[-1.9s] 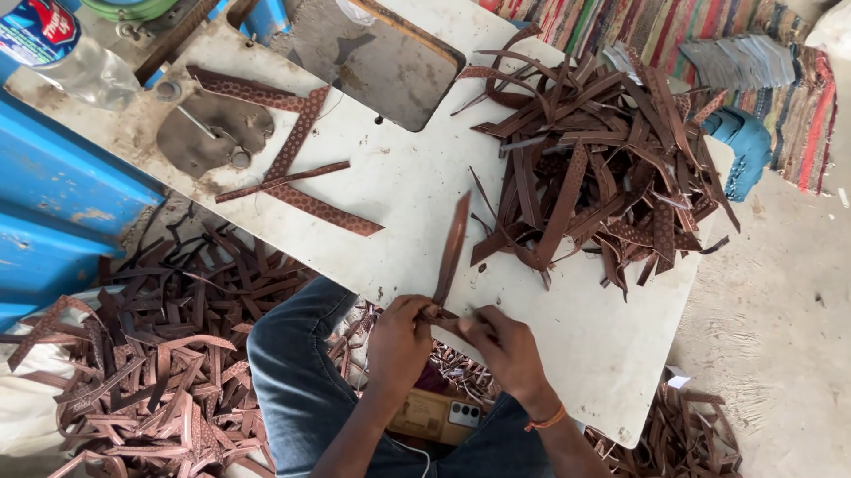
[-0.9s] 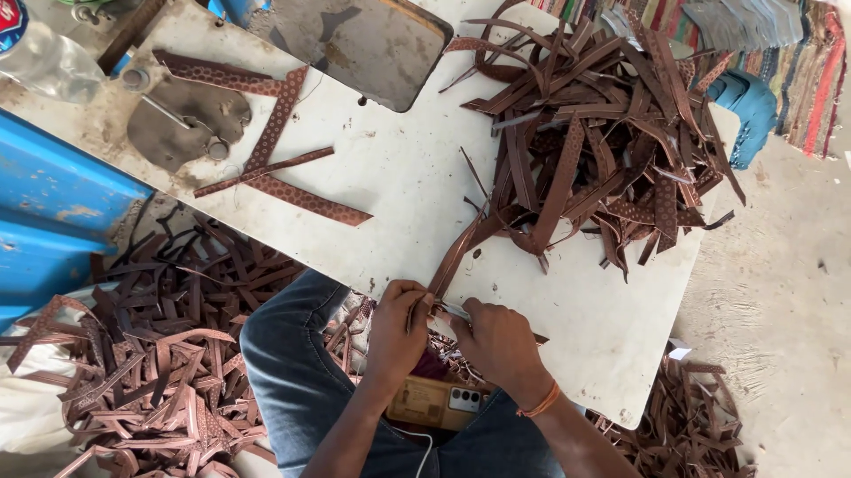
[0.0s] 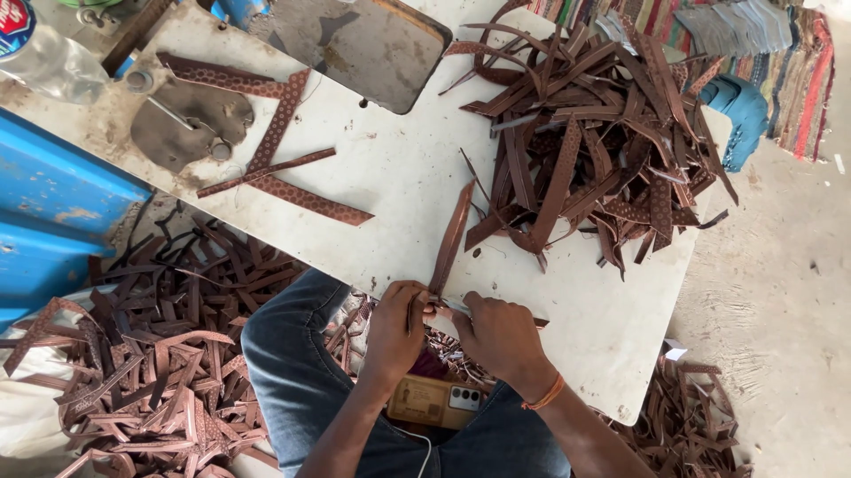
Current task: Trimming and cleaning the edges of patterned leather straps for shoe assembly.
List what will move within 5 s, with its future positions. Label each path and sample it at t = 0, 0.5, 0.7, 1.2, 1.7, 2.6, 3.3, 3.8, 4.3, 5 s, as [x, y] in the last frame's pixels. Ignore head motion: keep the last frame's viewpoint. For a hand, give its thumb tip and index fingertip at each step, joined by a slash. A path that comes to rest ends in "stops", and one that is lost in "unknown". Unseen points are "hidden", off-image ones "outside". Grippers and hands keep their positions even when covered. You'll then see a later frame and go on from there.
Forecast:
left hand: [423, 295]/[427, 295] [425, 297]/[430, 294] [427, 299]/[431, 294] [430, 310]/[430, 295] [427, 304]/[426, 298] [421, 300]/[421, 298] [419, 300]/[419, 293] [420, 299]/[419, 295] [406, 288]/[414, 290] [401, 290]/[409, 292]

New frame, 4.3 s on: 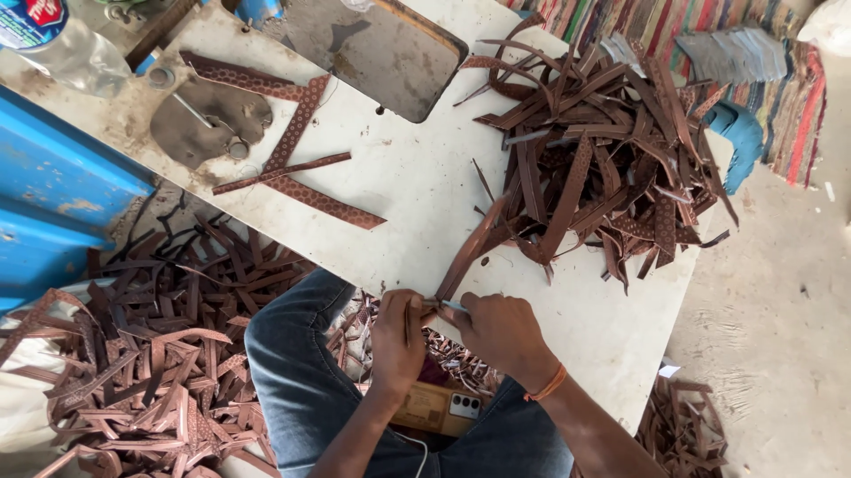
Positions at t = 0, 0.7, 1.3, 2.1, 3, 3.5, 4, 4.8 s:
left hand: [415, 293]/[422, 296] [411, 295]/[418, 298] [410, 292]/[416, 295] [435, 302]/[433, 297] [421, 307]/[419, 296] [414, 307]/[416, 298] [413, 306]/[412, 297] [405, 300]/[407, 302]
right hand: [454, 311]/[473, 319] [448, 310]/[471, 319] [446, 318]/[463, 318] [448, 317]/[461, 315] [443, 310]/[464, 313] [440, 306]/[459, 312] stops

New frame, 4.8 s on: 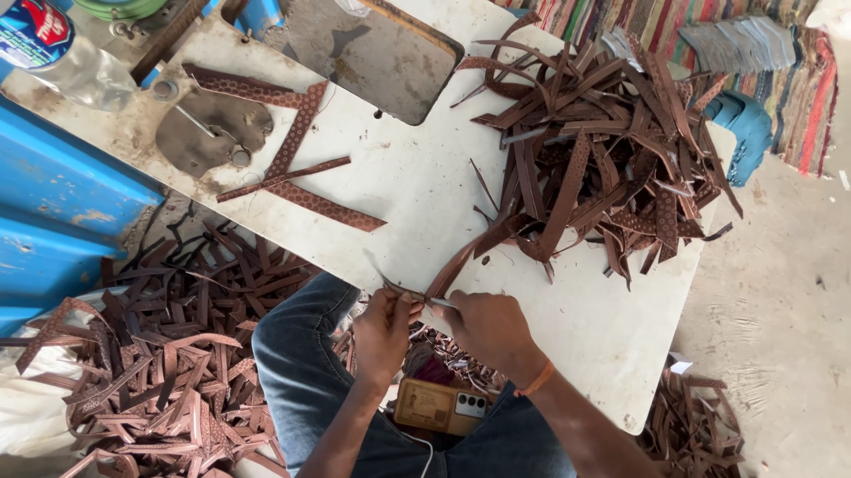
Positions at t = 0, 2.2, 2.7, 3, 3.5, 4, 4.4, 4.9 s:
small metal thread snips: [440, 301] hidden hidden hidden hidden [495, 299] [494, 317] [493, 340]
brown V-shaped leather strap: hidden hidden hidden hidden [465, 276] [456, 290] [477, 296] [474, 290]

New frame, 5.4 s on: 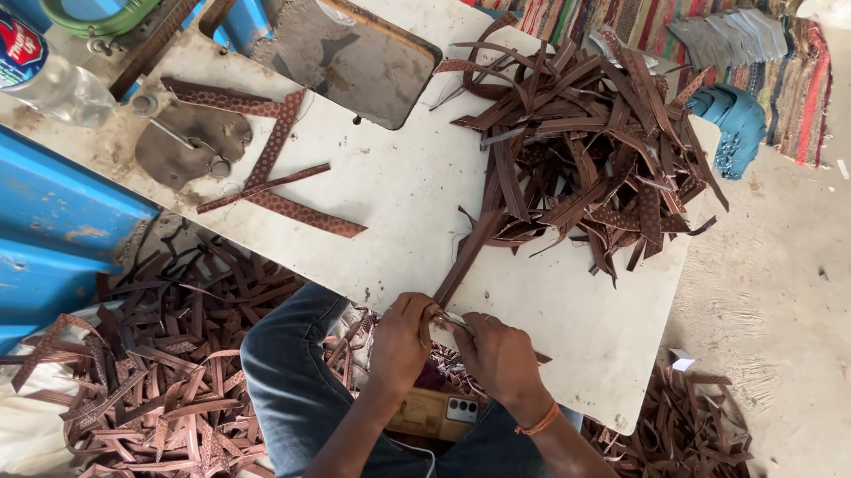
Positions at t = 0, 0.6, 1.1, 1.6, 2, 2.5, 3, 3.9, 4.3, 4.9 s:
small metal thread snips: [455, 320] [452, 316] [457, 319] [451, 321] [449, 323] [445, 317] stops
left hand: [429, 311]/[431, 305] [433, 327]/[434, 318] [422, 315]/[424, 312] [427, 313]/[427, 312] [420, 307]/[421, 302] [421, 304]/[423, 304] [419, 305]/[419, 302] [406, 303]/[413, 303] [405, 298]/[416, 304] [425, 313]/[421, 302]
right hand: [455, 330]/[467, 325] [451, 326]/[467, 329] [456, 328]/[469, 329] [450, 326]/[469, 331] [451, 332]/[465, 328] [448, 328]/[465, 330] [447, 323]/[466, 325] [447, 325]/[465, 325] [444, 320]/[457, 321] [441, 316]/[459, 320]

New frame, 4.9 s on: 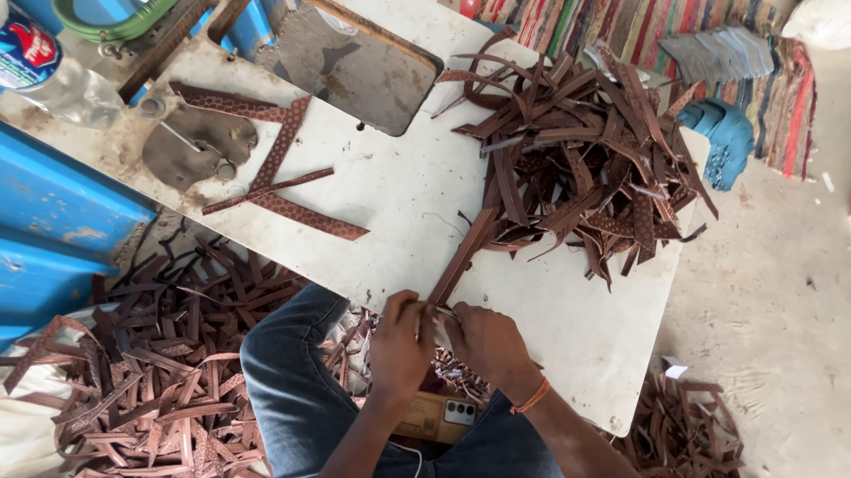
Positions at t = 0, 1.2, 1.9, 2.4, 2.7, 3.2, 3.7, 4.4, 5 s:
small metal thread snips: [447, 316] [446, 315] [444, 320] [457, 325] [455, 338] [514, 343] [569, 348] [558, 338] [562, 333]
brown V-shaped leather strap: [441, 289] [441, 296] [441, 297] [441, 304] [432, 307] hidden hidden hidden hidden
brown V-shaped leather strap: hidden hidden hidden hidden hidden hidden hidden [387, 225] [411, 276]
thin leather trimming: hidden hidden [379, 307] [256, 346] hidden hidden hidden hidden hidden
left hand: [429, 316]/[425, 304] [430, 321]/[423, 319] [404, 305]/[399, 300] [310, 334]/[323, 330] [396, 353]/[406, 357] [396, 382]/[396, 375] [525, 182]/[511, 198] [418, 286]/[422, 272] [460, 320]/[462, 309]
right hand: [445, 319]/[462, 323] [446, 323]/[463, 324] [444, 326]/[461, 324] [445, 344]/[460, 319] [453, 354]/[459, 329] [435, 377]/[437, 363] [551, 338]/[548, 330] [538, 334]/[536, 324] [543, 327]/[537, 320]

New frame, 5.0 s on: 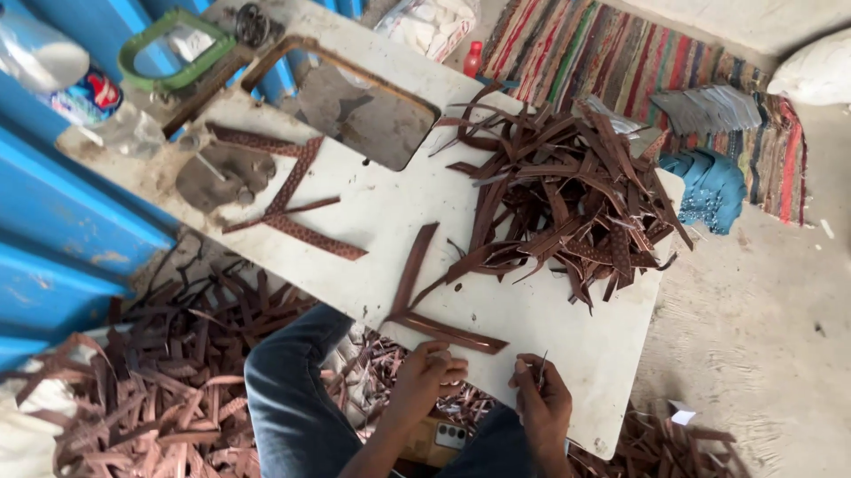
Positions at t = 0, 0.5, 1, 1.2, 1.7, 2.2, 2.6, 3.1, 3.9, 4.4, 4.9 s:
small metal thread snips: [541, 372] [532, 382] [432, 322] [448, 339] [453, 358] [448, 351] [441, 344] [436, 345] stops
brown V-shaped leather strap: [399, 313] [420, 325] [405, 322] [406, 325] [425, 325] stops
left hand: [444, 356]/[447, 346] [404, 348]/[418, 331] [386, 352]/[400, 329] [393, 358]/[402, 332] [413, 347]/[414, 342] [416, 340]/[417, 338] [417, 343]/[418, 337] [417, 339]/[418, 338] [410, 343]/[415, 337] [409, 344]/[409, 337] [401, 340]/[406, 339]
right hand: [522, 366]/[518, 359] [511, 369]/[510, 363] [410, 325]/[426, 329] [426, 337]/[435, 338] [442, 355]/[453, 348] [438, 354]/[455, 346] [439, 352]/[454, 349] [437, 348]/[455, 357] [433, 349]/[454, 355] [438, 348]/[453, 348] [432, 348]/[451, 356]

